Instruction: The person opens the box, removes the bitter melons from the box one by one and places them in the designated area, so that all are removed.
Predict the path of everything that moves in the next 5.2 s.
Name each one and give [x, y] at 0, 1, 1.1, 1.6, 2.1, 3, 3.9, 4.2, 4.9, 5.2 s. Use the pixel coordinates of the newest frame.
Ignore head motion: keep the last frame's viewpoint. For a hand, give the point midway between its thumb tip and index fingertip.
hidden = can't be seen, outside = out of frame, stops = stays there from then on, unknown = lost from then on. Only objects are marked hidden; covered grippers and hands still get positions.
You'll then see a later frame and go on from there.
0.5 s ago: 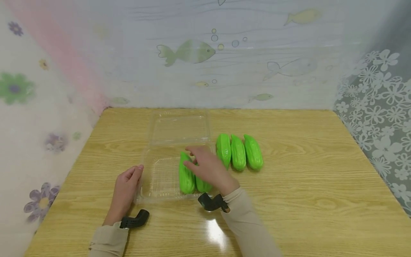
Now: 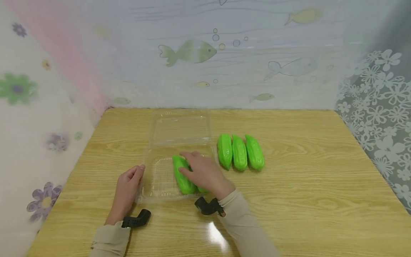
green bitter melon: [183, 176] [169, 180] [169, 179] [168, 181] [173, 170] [197, 147] [224, 138] [232, 136] [250, 134] [255, 134]
right hand: [177, 161] [165, 176] [165, 176] [166, 179] [171, 167] [195, 144] [224, 133] [232, 132] [250, 130] [255, 129]

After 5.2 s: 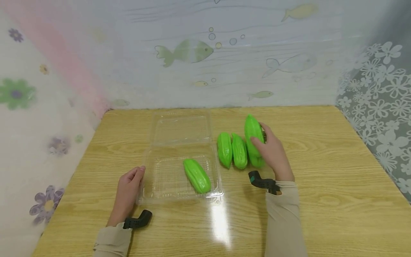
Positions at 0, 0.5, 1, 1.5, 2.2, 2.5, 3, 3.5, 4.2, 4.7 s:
green bitter melon: [254, 133] [263, 133] [266, 135] [269, 136] [269, 143] [270, 145] [269, 148] stops
right hand: [254, 128] [263, 128] [267, 128] [268, 129] [269, 134] [269, 136] [268, 139] [267, 139] [268, 138] [275, 134]

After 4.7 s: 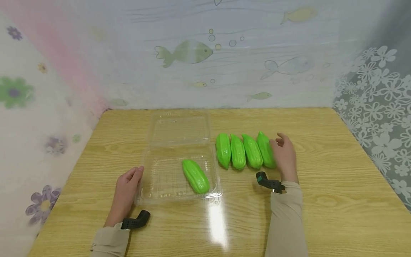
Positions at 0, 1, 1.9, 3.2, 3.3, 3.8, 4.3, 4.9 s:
right hand: [273, 135] [245, 128] [208, 139] [194, 152] [193, 153] [186, 160] [187, 168] [185, 174]

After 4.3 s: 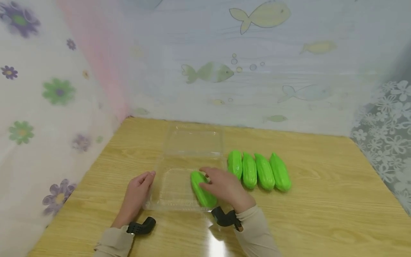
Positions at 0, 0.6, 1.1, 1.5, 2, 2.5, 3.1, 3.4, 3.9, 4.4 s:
green bitter melon: [203, 189] [201, 190] [198, 190] [199, 187] [206, 171] [240, 159] [280, 156] [293, 158] [297, 163] [298, 167]
right hand: [197, 176] [195, 182] [193, 187] [195, 183] [205, 168] [239, 155] [281, 152] [296, 152] [300, 156] [300, 158]

